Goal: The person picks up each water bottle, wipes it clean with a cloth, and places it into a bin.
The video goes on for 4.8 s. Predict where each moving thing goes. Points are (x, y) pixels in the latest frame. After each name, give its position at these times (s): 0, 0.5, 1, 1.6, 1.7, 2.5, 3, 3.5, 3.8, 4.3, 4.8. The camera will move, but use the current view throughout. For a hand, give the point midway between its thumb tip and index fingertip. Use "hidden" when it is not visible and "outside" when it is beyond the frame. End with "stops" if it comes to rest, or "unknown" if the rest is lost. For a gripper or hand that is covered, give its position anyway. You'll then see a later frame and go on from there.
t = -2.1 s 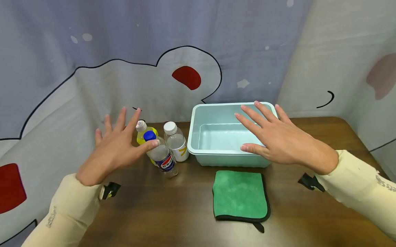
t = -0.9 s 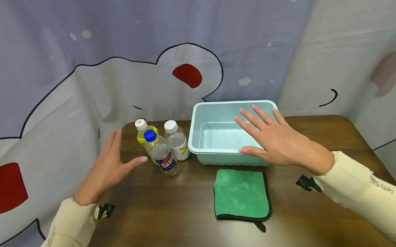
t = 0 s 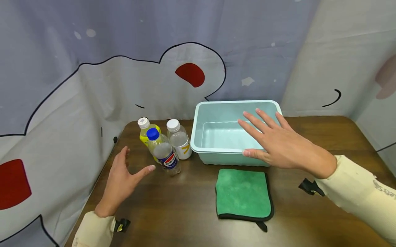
left hand: (138, 155) (150, 159) (157, 157) (160, 154) (160, 153) (163, 151) (164, 151) (164, 151) (164, 152) (166, 154) (167, 155)

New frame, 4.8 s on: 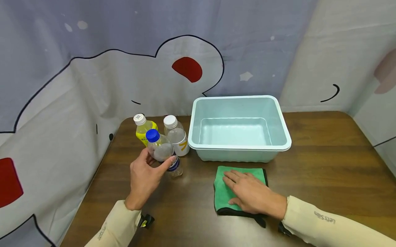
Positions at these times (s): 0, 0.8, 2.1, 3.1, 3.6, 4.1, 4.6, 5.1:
clear Pepsi bottle with blue cap: (165, 154) (168, 156) (176, 159) (186, 160) (190, 161) (196, 161) (201, 161) (206, 163)
green cloth with black trim: (241, 191) (241, 192) (242, 185) (250, 178) (251, 175) (253, 175) (255, 173) (257, 173)
left hand: (164, 153) (168, 154) (176, 159) (186, 158) (190, 161) (196, 161) (201, 160) (207, 162)
right hand: (223, 189) (230, 184) (236, 175) (245, 167) (250, 163) (252, 163) (254, 162) (256, 162)

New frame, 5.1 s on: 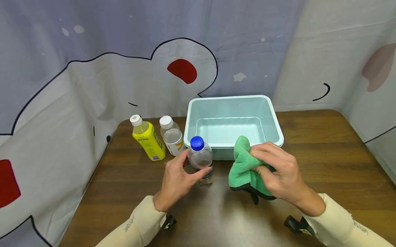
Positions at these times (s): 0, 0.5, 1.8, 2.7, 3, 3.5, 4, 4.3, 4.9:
clear Pepsi bottle with blue cap: (201, 161) (208, 163) (229, 166) (230, 166) (231, 165) (232, 166) stops
green cloth with black trim: (249, 169) (250, 169) (255, 165) (252, 166) (254, 169) (258, 174) (256, 186) (256, 191) (262, 194)
left hand: (202, 161) (209, 161) (228, 165) (232, 166) (232, 165) (231, 165) (233, 166) (234, 167) (234, 161)
right hand: (248, 158) (250, 158) (252, 153) (250, 155) (250, 157) (249, 161) (249, 174) (247, 181) (251, 183)

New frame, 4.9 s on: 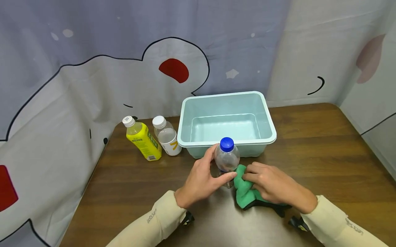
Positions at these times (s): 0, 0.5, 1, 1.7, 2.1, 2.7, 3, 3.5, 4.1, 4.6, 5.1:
green cloth with black trim: (256, 190) (265, 183) (256, 162) (251, 175) (251, 186) (262, 191) (268, 184) (260, 161) (259, 170) (255, 189) (253, 196)
right hand: (245, 179) (253, 173) (247, 150) (246, 161) (245, 174) (248, 179) (256, 171) (251, 148) (247, 156) (249, 175) (244, 181)

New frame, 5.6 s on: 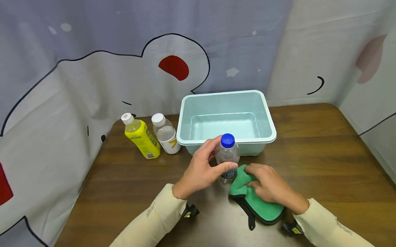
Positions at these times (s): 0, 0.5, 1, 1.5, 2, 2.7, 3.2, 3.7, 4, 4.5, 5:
clear Pepsi bottle with blue cap: (228, 158) (227, 158) (226, 158) (228, 159) (226, 160) (223, 160) (217, 161) (212, 163) (210, 164) stops
green cloth with black trim: (256, 194) (260, 167) (251, 163) (252, 184) (254, 189) (255, 189) (251, 182) (249, 183) (250, 187) stops
left hand: (230, 151) (227, 149) (227, 152) (227, 151) (225, 151) (227, 154) (221, 155) (216, 155) (214, 155) stops
right hand: (244, 180) (253, 154) (244, 151) (246, 169) (244, 174) (242, 175) (240, 171) (231, 179) (230, 182) (235, 175) (247, 163)

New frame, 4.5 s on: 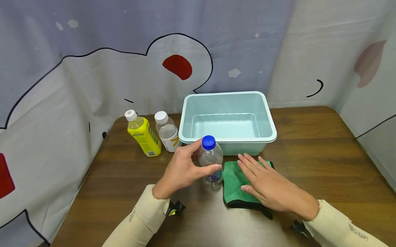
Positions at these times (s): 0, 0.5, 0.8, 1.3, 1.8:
right hand: (236, 174) (248, 161) (255, 151) (262, 133) (266, 122)

